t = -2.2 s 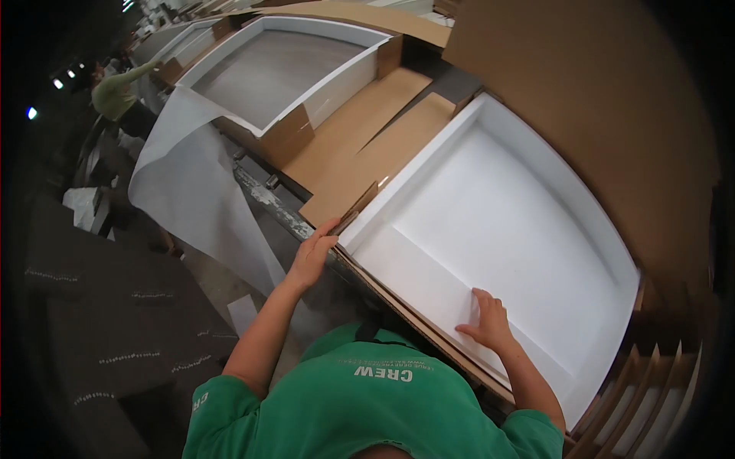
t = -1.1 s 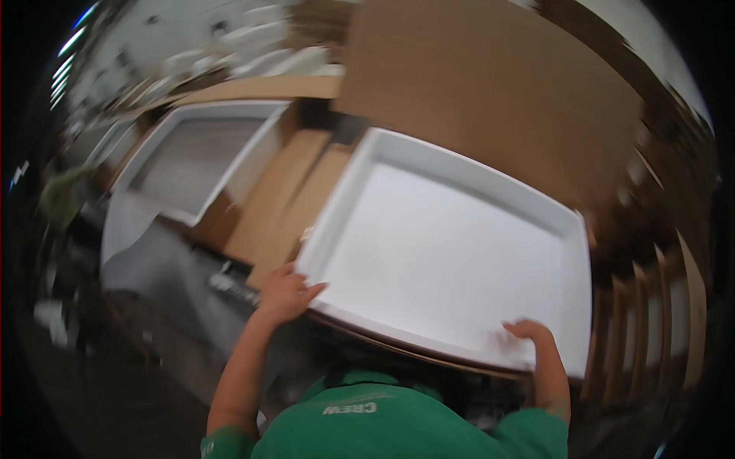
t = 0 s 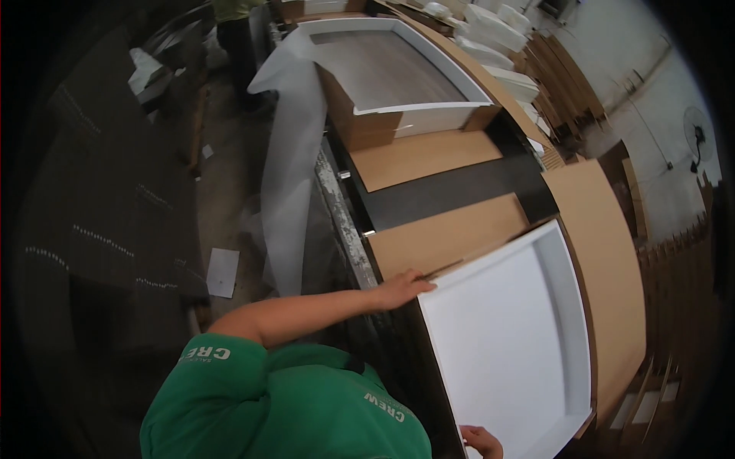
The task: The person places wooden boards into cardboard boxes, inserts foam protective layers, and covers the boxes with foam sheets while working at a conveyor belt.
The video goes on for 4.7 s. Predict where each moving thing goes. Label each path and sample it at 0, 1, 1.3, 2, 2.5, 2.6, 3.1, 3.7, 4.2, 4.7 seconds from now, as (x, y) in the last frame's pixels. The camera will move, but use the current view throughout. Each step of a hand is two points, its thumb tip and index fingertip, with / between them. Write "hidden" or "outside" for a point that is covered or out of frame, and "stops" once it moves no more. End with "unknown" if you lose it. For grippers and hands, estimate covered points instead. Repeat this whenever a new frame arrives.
foam-lined cardboard box: (505, 339) (542, 413) stops
grey wood-grain board: hidden outside outside outside outside outside outside outside (142, 456) (102, 448)
left hand: (430, 286)/(422, 278) (244, 307)/(243, 308) (223, 322)/(224, 325) outside outside outside outside outside outside outside
right hand: (460, 429)/(455, 429) (471, 287)/(475, 273) (325, 271)/(327, 256) (223, 363)/(220, 360) (178, 413)/(181, 405) (173, 416)/(178, 409) (157, 387)/(160, 384) (162, 407)/(165, 403) (135, 426)/(136, 420) (103, 458)/(95, 444)

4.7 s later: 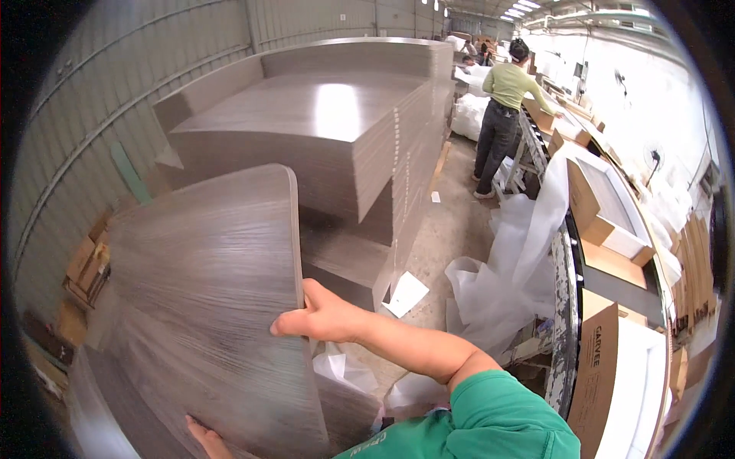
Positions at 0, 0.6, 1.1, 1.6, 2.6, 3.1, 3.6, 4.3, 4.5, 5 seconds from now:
grey wood-grain board: (207, 310) (513, 131) (641, 233) (639, 333) (614, 394) (619, 370) stops
thin translucent foam sheet: (450, 363) (450, 363) (450, 363) (450, 363) (450, 363) (450, 363) (450, 363) (450, 363) (467, 367) (452, 361)
left hand: (188, 418)/(194, 406) (256, 258)/(268, 234) (511, 136)/(531, 131) (608, 271)/(608, 273) (615, 352)/(608, 363) (630, 363)/(625, 374) (515, 313)/(511, 315) (514, 322)/(514, 323) (502, 336)/(496, 337) (489, 344)/(485, 341)
right hand: (279, 329)/(264, 306) (639, 259)/(625, 245) unknown

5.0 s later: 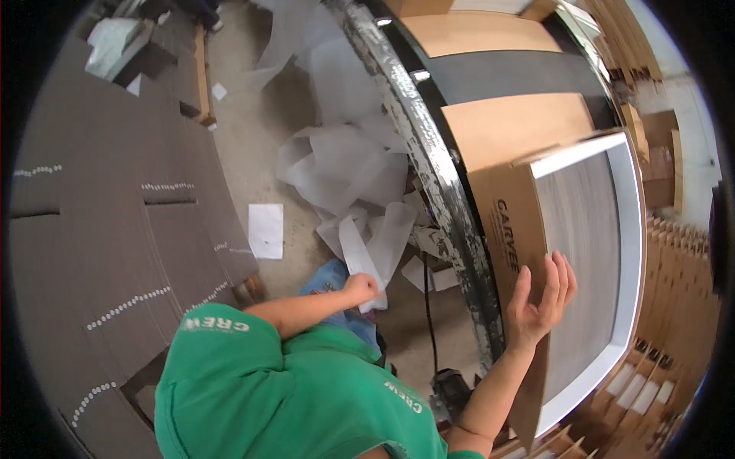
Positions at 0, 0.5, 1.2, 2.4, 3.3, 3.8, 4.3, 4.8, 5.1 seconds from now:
thin translucent foam sheet: (367, 247) (373, 259) (438, 351) (582, 279) (514, 267) (513, 265) (516, 253) (510, 253) (520, 252)
left hand: (378, 297)/(373, 293) (394, 305)/(392, 279) (402, 312)/(403, 310) (670, 224)/(675, 196) (591, 206)/(605, 190) (550, 257)/(563, 244) (587, 215)/(592, 183) (567, 235)/(570, 213) (559, 300)/(565, 276)
right hand: (530, 271)/(551, 256) (424, 379)/(439, 367) (509, 456)/(520, 446) (639, 355)/(641, 358) (587, 297)/(592, 300) (603, 306)/(608, 309) (596, 241)/(607, 237) (603, 233)/(610, 232) (552, 282)/(564, 264)

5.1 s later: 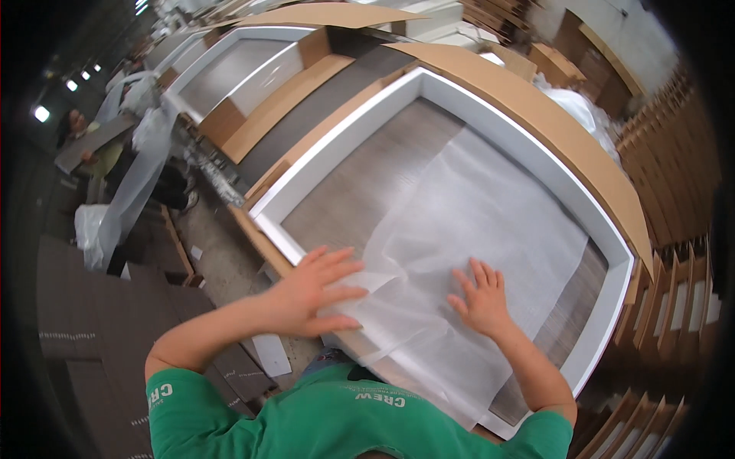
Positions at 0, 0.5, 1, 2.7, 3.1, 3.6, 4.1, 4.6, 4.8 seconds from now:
foam-lined cardboard box: (442, 241) (442, 241) (441, 224) (401, 183) stops
thin translucent foam sheet: (459, 275) (448, 290) (423, 289) (309, 276) stops
left hand: (355, 324)/(365, 296) (340, 308)/(331, 293) (306, 292)/(311, 291) (149, 447)/(150, 449) unknown
right hand: (458, 294)/(464, 268) (449, 289)/(454, 262) (394, 279)/(405, 254) (351, 232)/(354, 221) (257, 156)/(259, 155) (82, 376)/(78, 368) (72, 386)/(72, 372) (74, 377)/(91, 381) (82, 411)/(91, 412)

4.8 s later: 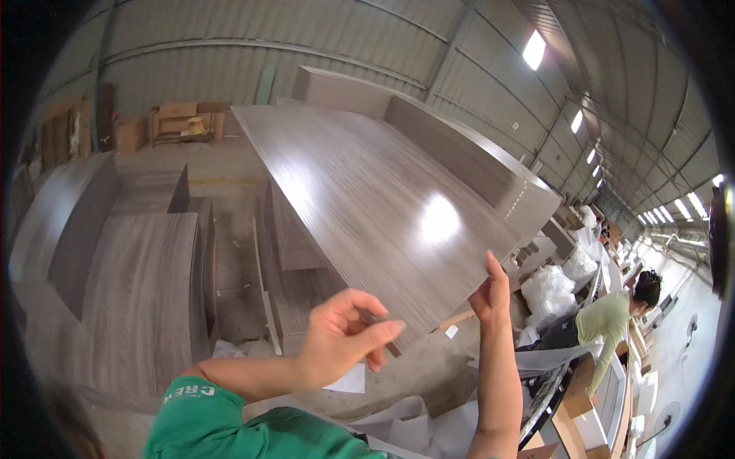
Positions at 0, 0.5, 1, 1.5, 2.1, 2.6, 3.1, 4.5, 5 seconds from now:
grey wood-grain board: (373, 207) (430, 309) (494, 408) outside outside outside outside stops
left hand: (390, 329)/(384, 314) (243, 209)/(279, 209) (354, 314)/(374, 308) (529, 428)/(530, 428) outside outside outside unknown
right hand: (493, 254)/(475, 252) (566, 386)/(559, 389) outside unknown

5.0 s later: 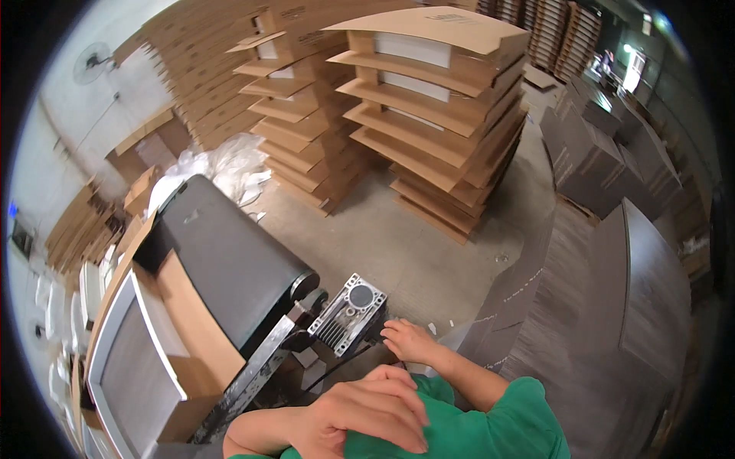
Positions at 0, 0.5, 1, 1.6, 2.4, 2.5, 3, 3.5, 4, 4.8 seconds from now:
GARVEE printed cardboard box: (436, 37) (436, 37) (436, 37) (449, 38) (452, 34) (452, 34) (346, 87) (223, 220) (194, 269) (194, 265)
left hand: outside/(414, 450) (361, 371)/(366, 362) (314, 329)/(321, 332) (428, 216)/(428, 220) (463, 64)/(460, 60) (462, 67)/(459, 62) (300, 182)/(293, 158) (187, 386)/(172, 378) (204, 399)/(197, 397) (220, 379)/(201, 362)
right hand: (388, 343)/(385, 334) (397, 327)/(396, 319) (499, 146)/(495, 151) (501, 74)/(498, 72) (475, 284)/(472, 285) (478, 280)/(476, 280) (446, 166)/(430, 166) (315, 250)/(298, 275) (229, 300)/(221, 298) (226, 311)/(227, 308)

